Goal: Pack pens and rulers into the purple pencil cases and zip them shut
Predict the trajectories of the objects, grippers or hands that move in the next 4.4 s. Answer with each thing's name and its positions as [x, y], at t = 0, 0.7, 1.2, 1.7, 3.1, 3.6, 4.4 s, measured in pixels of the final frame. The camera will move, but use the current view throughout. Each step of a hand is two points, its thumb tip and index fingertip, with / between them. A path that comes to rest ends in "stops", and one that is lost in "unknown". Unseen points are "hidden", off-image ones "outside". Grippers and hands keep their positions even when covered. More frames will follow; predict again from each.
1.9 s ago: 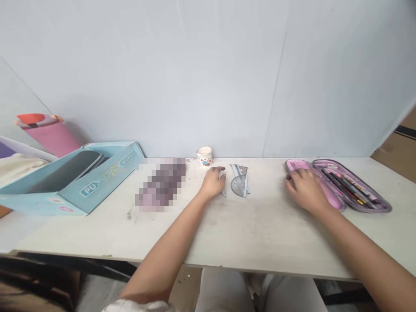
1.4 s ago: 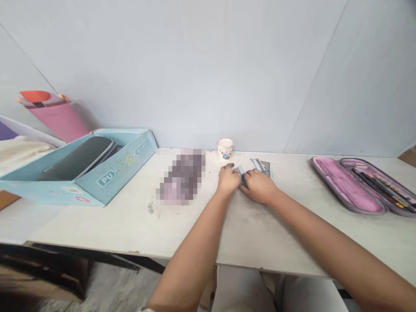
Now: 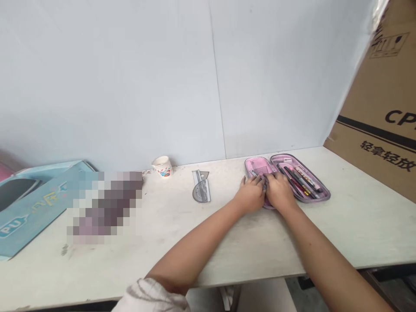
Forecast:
clear straight ruler: [201, 185] [201, 185] [198, 194] [201, 183] [260, 179] [265, 186] [265, 186]
gray protractor: [201, 192] [201, 192] [201, 192] [201, 192] [201, 192] [172, 206] [266, 177]
left hand: [266, 191]/[267, 179] [210, 223]/[206, 202] [174, 197]/[182, 190] unknown
right hand: [269, 183]/[265, 175] [261, 184]/[260, 179] [191, 194]/[191, 190] [193, 205]/[191, 195] [254, 188]/[250, 183] [159, 223]/[171, 214] [266, 175]/[268, 162]

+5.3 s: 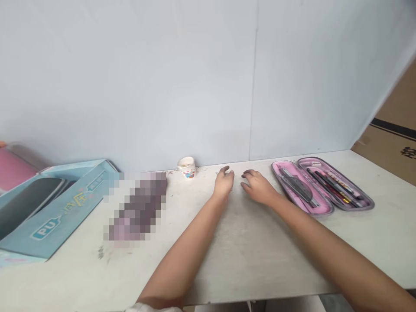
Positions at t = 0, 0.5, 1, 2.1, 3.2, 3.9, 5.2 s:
purple pencil case: [320, 185] [320, 185] [320, 185] [265, 192] [238, 189] [258, 197] [269, 198]
narrow gray set square: [225, 175] [228, 181] [291, 177] hidden hidden hidden hidden
left hand: [233, 172]/[231, 167] [223, 172]/[226, 173] [290, 181]/[296, 177] [275, 202]/[269, 176] [247, 178]/[236, 175] [276, 195]/[261, 188] [294, 202]/[283, 190]
right hand: [243, 183]/[242, 176] [236, 189]/[232, 183] [301, 175]/[295, 168] [287, 168]/[274, 178] [273, 202]/[280, 204] [247, 130]/[252, 147] [277, 180]/[277, 184]

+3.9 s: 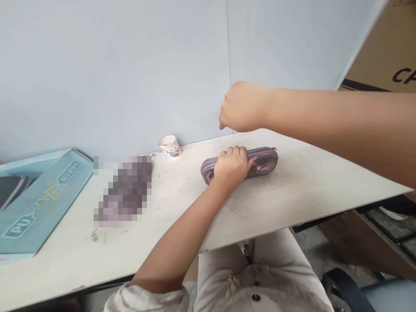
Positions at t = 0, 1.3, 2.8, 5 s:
purple pencil case: [239, 165] [250, 164] [243, 160] [373, 127]
left hand: [255, 160]/[241, 156] [270, 163]/[260, 154] [248, 146]/[244, 152] [340, 116]/[336, 117]
right hand: [222, 98]/[230, 118] [254, 143]/[254, 148] [244, 142]/[246, 144] [404, 133]/[408, 109]

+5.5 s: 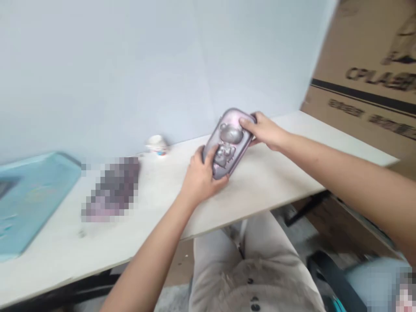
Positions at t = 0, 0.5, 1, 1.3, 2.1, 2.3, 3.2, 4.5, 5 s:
purple pencil case: [229, 144] [151, 188] [138, 183] stops
purple pencil case: [114, 189] [114, 189] [102, 205] [73, 214] [214, 142] [225, 123] [208, 149] [260, 113] [222, 147]
bunch of pens and rulers: hidden hidden hidden hidden hidden hidden hidden [257, 117] [208, 162]
white marker with black cap: hidden hidden hidden hidden hidden hidden hidden [263, 117] [230, 141]
left hand: [226, 176]/[215, 145] [161, 214]/[157, 189] [88, 195]/[90, 204] [57, 195]/[76, 200] [217, 122]/[215, 127] [216, 99]/[218, 109] unknown
right hand: [238, 120]/[244, 121] [155, 174]/[158, 169] [103, 212]/[114, 204] [89, 219]/[98, 214] [251, 99]/[246, 106] [265, 94]/[259, 100] [216, 143]/[214, 139] [273, 117]/[265, 93] [216, 152]/[208, 136]

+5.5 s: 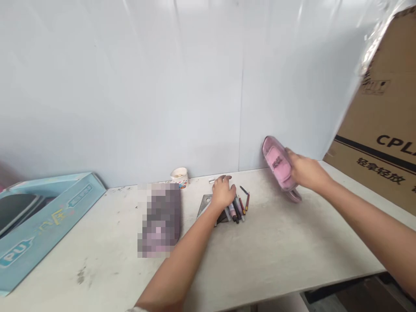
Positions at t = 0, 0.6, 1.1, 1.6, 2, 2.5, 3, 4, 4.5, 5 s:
purple pencil case: [281, 167] [290, 167] [252, 166] [246, 174] [323, 233] [321, 206] [273, 191] stops
white marker with black cap: [233, 211] [233, 211] [233, 211] [233, 211] [233, 211] [233, 211] [233, 211] [224, 195] [230, 203] hidden
slim pink pen: [239, 208] [239, 208] [239, 208] [239, 208] [239, 208] [239, 208] [239, 208] [239, 208] [239, 208] [243, 198]
left hand: [234, 186]/[232, 177] [256, 156]/[272, 161] [226, 166]/[240, 166] [228, 164]/[224, 162] [325, 214]/[315, 204] [299, 187]/[291, 182] [230, 186]/[230, 183] [210, 170]/[214, 171] [231, 189]/[236, 186] [236, 187]/[236, 189]
right hand: [294, 167]/[286, 149] [299, 169]/[290, 158] [254, 187]/[251, 198] [276, 187]/[274, 189] [323, 189]/[327, 197] [314, 188]/[309, 178] [263, 178]/[263, 170] [239, 230]/[241, 230] [244, 215]/[244, 212] [255, 208]/[253, 207]

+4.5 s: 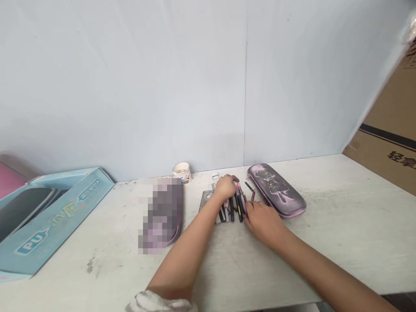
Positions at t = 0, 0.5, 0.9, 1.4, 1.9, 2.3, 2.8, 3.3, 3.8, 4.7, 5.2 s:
slim pink pen: [242, 195] [246, 197] [253, 192] [249, 195] [241, 194] [245, 200] [245, 200] [248, 194] [248, 198] [245, 200] [241, 201]
left hand: [234, 186]/[240, 182] [239, 184]/[240, 185] [241, 192]/[243, 191] [234, 196]/[236, 201] [228, 199]/[228, 200] [233, 202]/[231, 203] [233, 203]/[232, 202] [228, 200]/[228, 197] [231, 202]/[232, 200] stops
right hand: [247, 214]/[247, 211] [259, 207]/[257, 206] [268, 191]/[262, 190] [261, 193]/[257, 192] [250, 194]/[248, 192] [254, 198]/[252, 197] [254, 199]/[252, 198] [260, 193]/[258, 190] [257, 198]/[254, 196] [254, 200]/[253, 198] [256, 199]/[257, 203]

